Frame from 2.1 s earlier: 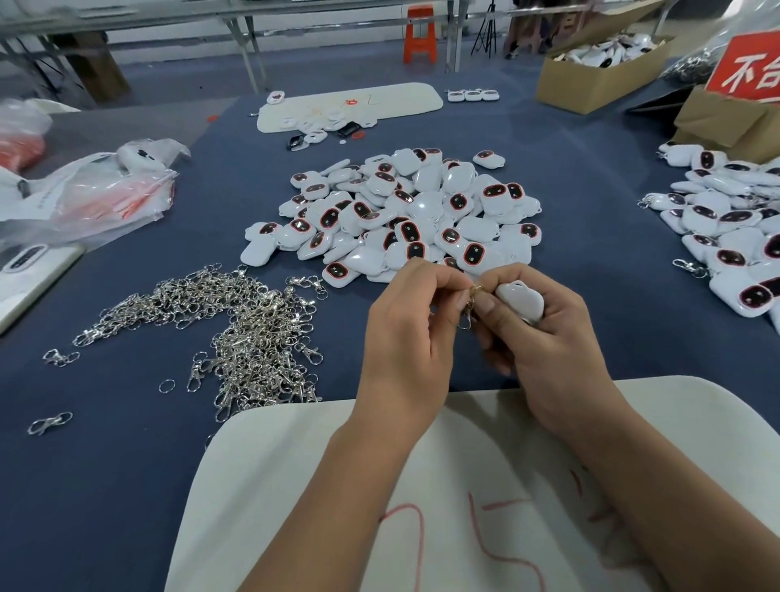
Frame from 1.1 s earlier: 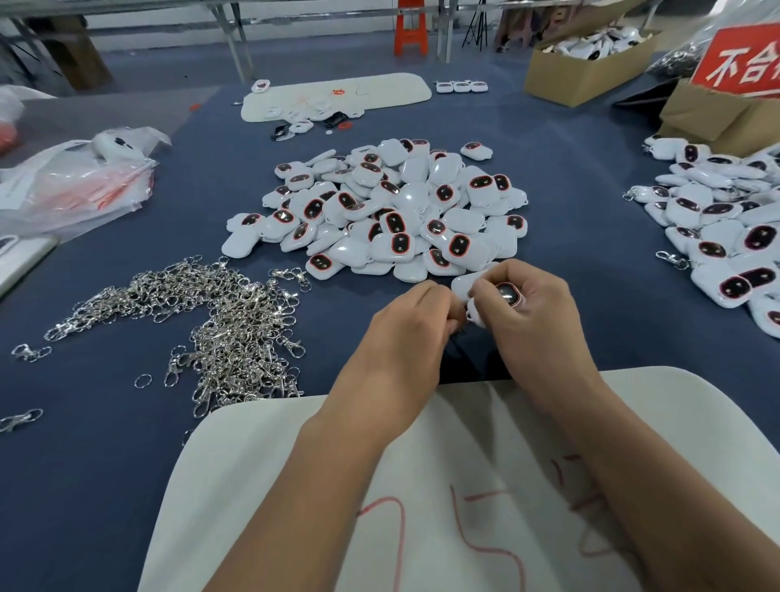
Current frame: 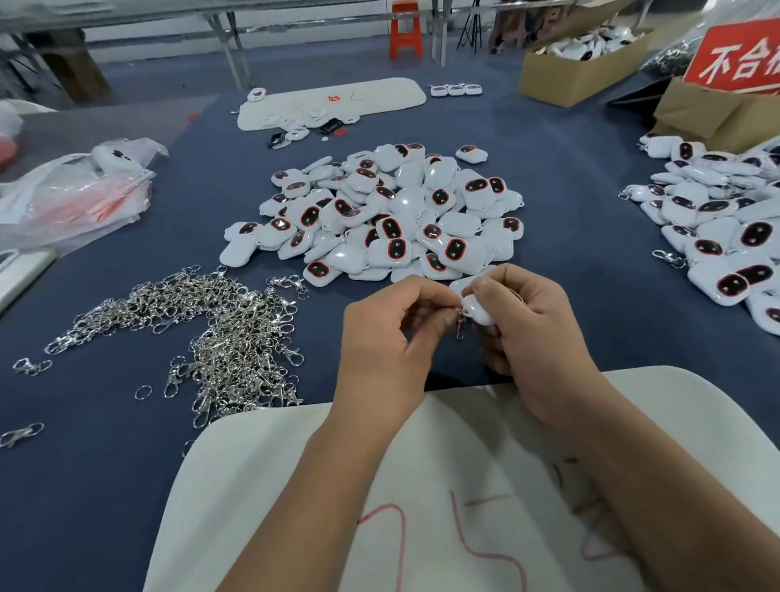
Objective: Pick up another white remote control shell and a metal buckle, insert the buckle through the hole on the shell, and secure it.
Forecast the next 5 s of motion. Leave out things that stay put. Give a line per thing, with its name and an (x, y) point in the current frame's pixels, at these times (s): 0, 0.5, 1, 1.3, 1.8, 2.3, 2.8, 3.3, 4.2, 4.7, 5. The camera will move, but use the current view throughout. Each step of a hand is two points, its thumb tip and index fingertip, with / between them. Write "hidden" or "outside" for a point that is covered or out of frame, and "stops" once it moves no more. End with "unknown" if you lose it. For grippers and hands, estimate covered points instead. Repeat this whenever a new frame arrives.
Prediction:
white remote shell (first): (483, 306) (491, 308) (475, 295) (467, 293) (459, 291) (466, 284) (462, 287) (473, 280) (475, 278) (516, 265) (595, 261)
metal buckle (first): (461, 323) (455, 328) (460, 308) (444, 312) (437, 299) (430, 287) (432, 291) (435, 295) (439, 294) (479, 286) hidden
left hand: (448, 314)/(457, 306) (426, 330)/(437, 337) (446, 304)/(445, 297) (432, 298)/(431, 291) (408, 310)/(418, 313) (420, 289)/(437, 283) (410, 294)/(423, 299) (424, 297)/(444, 280) (430, 294)/(437, 308) (460, 294)/(480, 281) (552, 229)/(579, 243)
right hand: (478, 289)/(469, 305) (478, 287)/(484, 308) (484, 262)/(475, 291) (464, 269)/(459, 288) (425, 309)/(442, 287) (437, 298)/(446, 267) (428, 301)/(441, 274) (456, 292)/(448, 264) (458, 278)/(451, 272) (498, 252)/(506, 254) (619, 242)/(702, 211)

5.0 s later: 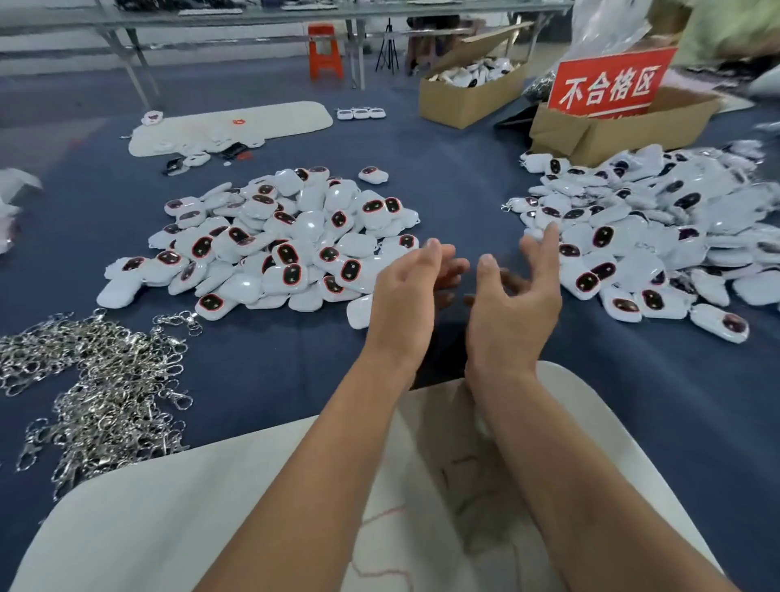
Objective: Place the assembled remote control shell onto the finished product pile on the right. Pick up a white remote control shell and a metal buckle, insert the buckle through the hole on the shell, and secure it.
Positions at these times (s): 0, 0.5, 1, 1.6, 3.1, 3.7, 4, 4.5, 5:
white remote shell (first): (476, 272) (581, 257) stops
white remote shell (second): (362, 311) hidden hidden (333, 340) (384, 322) (388, 321) (390, 319) (393, 317) (374, 333)
left hand: (429, 247)/(456, 257) (426, 247)/(449, 265) (203, 335)/(207, 331) (238, 347)/(256, 320) (324, 328)/(323, 330) (324, 329)/(332, 333) (324, 329)/(332, 329) (323, 329)/(334, 325) (324, 327)/(327, 330)
right hand: (488, 254)/(549, 222) (442, 270)/(435, 246) (342, 343)/(337, 309) (313, 358)/(314, 302) (343, 324)/(332, 324) (342, 330)/(336, 328) (340, 328)/(336, 326) (340, 326)/(339, 325) (340, 337)/(331, 338)

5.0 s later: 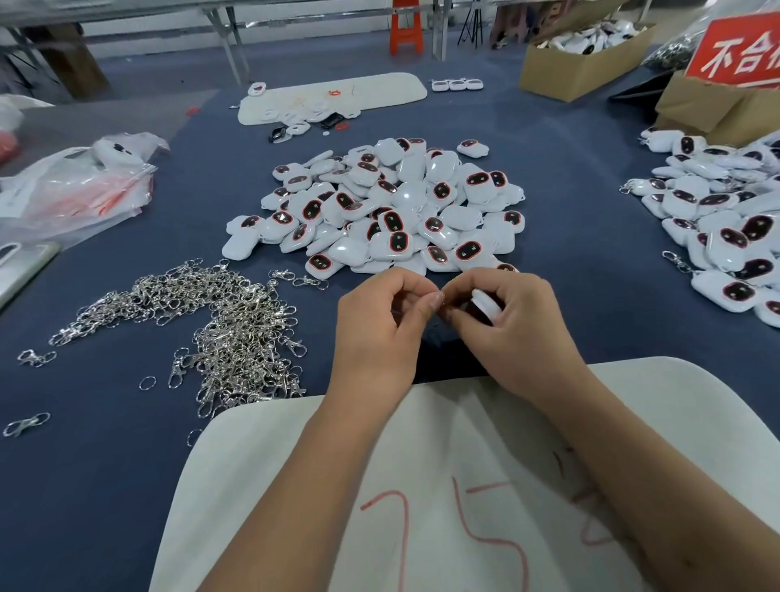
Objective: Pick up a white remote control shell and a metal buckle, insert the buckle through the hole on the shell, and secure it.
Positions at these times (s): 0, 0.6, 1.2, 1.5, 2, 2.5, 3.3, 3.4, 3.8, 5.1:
white remote shell (second): (484, 306) (495, 293) (501, 296) (503, 274) (493, 269) (480, 282) (483, 284) (479, 286) (470, 272) (453, 270)
metal buckle (second): (440, 306) (443, 299) (440, 306) (444, 302) (463, 314) (456, 310) (449, 314) (449, 315) (452, 301) (422, 282)
left hand: (433, 295)/(440, 297) (425, 297)/(439, 295) (424, 286)/(438, 294) (424, 290)/(434, 297) (439, 303)/(449, 309) (435, 303)/(448, 310) (428, 305)/(444, 310) (425, 309)/(442, 312) (437, 294)/(445, 282) (412, 274)/(421, 272)
right hand: (447, 306)/(441, 306) (449, 294)/(448, 300) (454, 294)/(450, 298) (463, 287)/(458, 262) (503, 246)/(474, 249) (488, 261)/(481, 260) (481, 271)/(471, 270) (479, 273)/(470, 273) (483, 255)/(472, 258) (445, 287)/(462, 261)

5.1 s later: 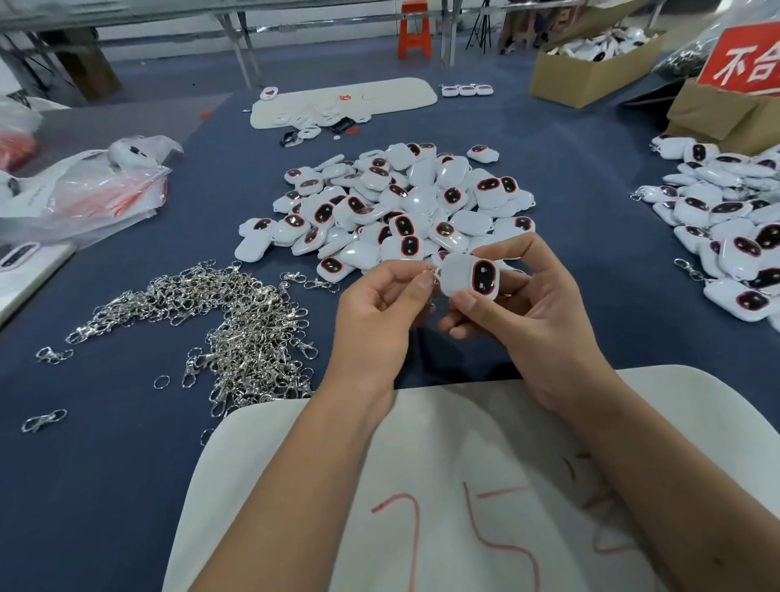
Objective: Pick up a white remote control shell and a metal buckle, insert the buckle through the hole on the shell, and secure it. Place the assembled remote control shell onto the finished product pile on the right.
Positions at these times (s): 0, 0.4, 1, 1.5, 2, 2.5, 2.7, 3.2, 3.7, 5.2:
white remote shell (second): (468, 276) (467, 280) (473, 278) (467, 280) (466, 287) (468, 279) (470, 278) (545, 257) (738, 270) (738, 270)
metal buckle (second): (434, 287) (437, 298) (442, 305) (428, 283) (431, 292) (409, 285) (415, 290) (519, 264) hidden hidden
white remote shell (third): (509, 271) (509, 271) (509, 271) (509, 271) (509, 271) (509, 271) (509, 271) (509, 271) hidden (431, 329)
left hand: (424, 279)/(433, 277) (423, 277)/(428, 286) (418, 292)/(427, 301) (425, 285)/(428, 276) (408, 290)/(421, 290) (422, 286)/(421, 275) (426, 292)/(429, 281) (505, 270)/(520, 261) (553, 253)/(567, 245) (369, 297)/(391, 277)
right hand: (457, 292)/(474, 266) (454, 294)/(473, 270) (465, 283)/(472, 266) (445, 302)/(475, 271) (447, 304)/(470, 274) (457, 292)/(468, 269) (460, 291)/(468, 270) (548, 257)/(557, 236) (559, 262)/(567, 235) (447, 317)/(423, 297)

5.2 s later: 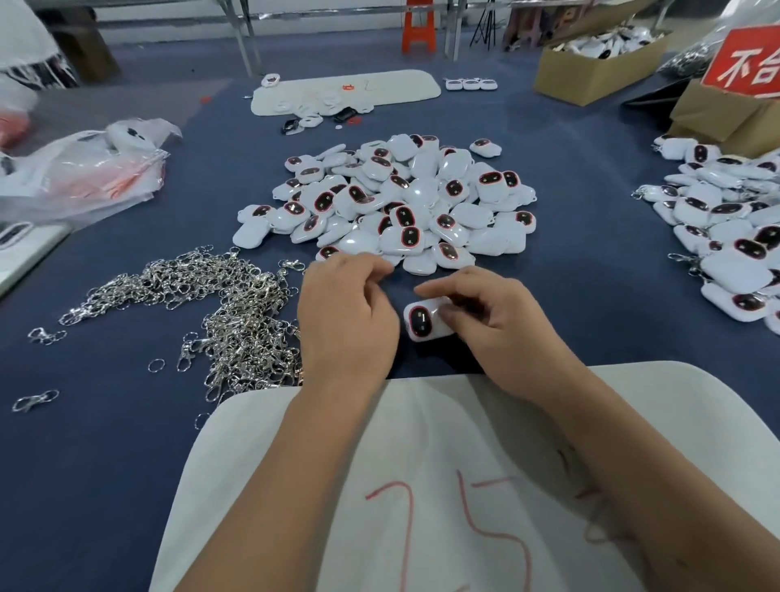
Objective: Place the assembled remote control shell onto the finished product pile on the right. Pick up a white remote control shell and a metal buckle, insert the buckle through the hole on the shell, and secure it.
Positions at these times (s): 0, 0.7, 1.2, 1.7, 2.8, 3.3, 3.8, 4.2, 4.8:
white remote shell (third): (429, 320) (453, 311) (429, 311) (436, 306) (457, 301) (471, 302) (486, 303) (505, 291) (496, 295)
metal buckle (third): hidden hidden hidden hidden hidden (414, 310) (427, 299) (447, 281) (440, 282)
left hand: (368, 286)/(391, 266) (437, 302)/(442, 301) (366, 302)/(350, 293) (387, 293)/(367, 298) (408, 298)/(391, 294) (407, 289)/(391, 295) (431, 307)/(432, 302) (411, 281)/(409, 276) (420, 283)/(420, 275)
right hand: (446, 308)/(422, 288) (458, 289)/(451, 266) (430, 320)/(431, 287) (444, 294)/(444, 294) (469, 278)/(463, 288) (473, 272)/(481, 304) (445, 295)/(432, 304) (467, 274)/(465, 293) (455, 283)/(456, 297)

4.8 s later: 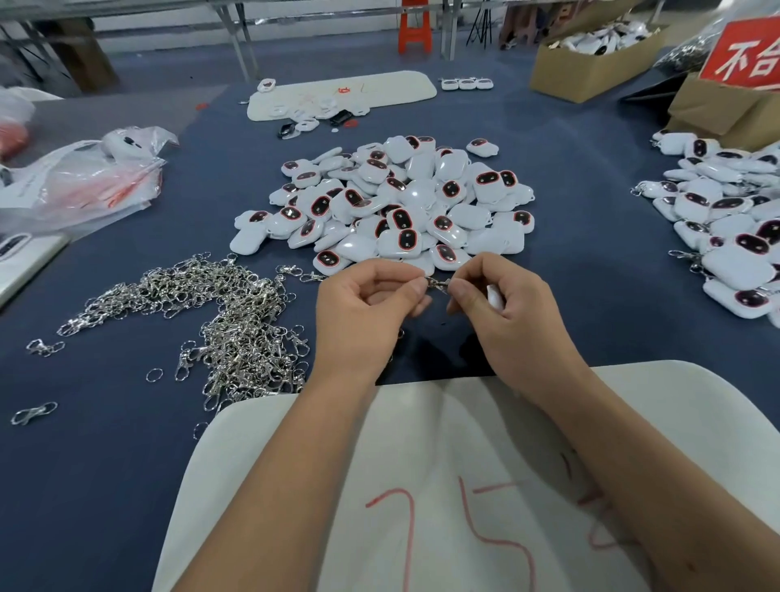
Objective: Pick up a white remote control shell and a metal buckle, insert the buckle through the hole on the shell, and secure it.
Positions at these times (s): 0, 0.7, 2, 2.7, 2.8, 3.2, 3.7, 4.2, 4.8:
metal buckle (third): (438, 284) (439, 294) (449, 301) (448, 297) (450, 295) (452, 297) (445, 281) (439, 299) (448, 300)
left hand: (418, 286)/(417, 278) (431, 299)/(414, 280) (434, 294)/(448, 298) (435, 288)/(444, 294) (435, 285)/(443, 288) (437, 284)/(447, 288) (430, 277)/(439, 284) (424, 287)/(434, 295) (430, 293)/(442, 306)
right hand: (453, 285)/(455, 299) (446, 294)/(443, 298) (456, 291)/(453, 302) (455, 289)/(455, 292) (456, 286)/(457, 288) (456, 282)/(456, 286) (439, 298)/(435, 283) (453, 295)/(445, 285) (502, 272)/(463, 269)

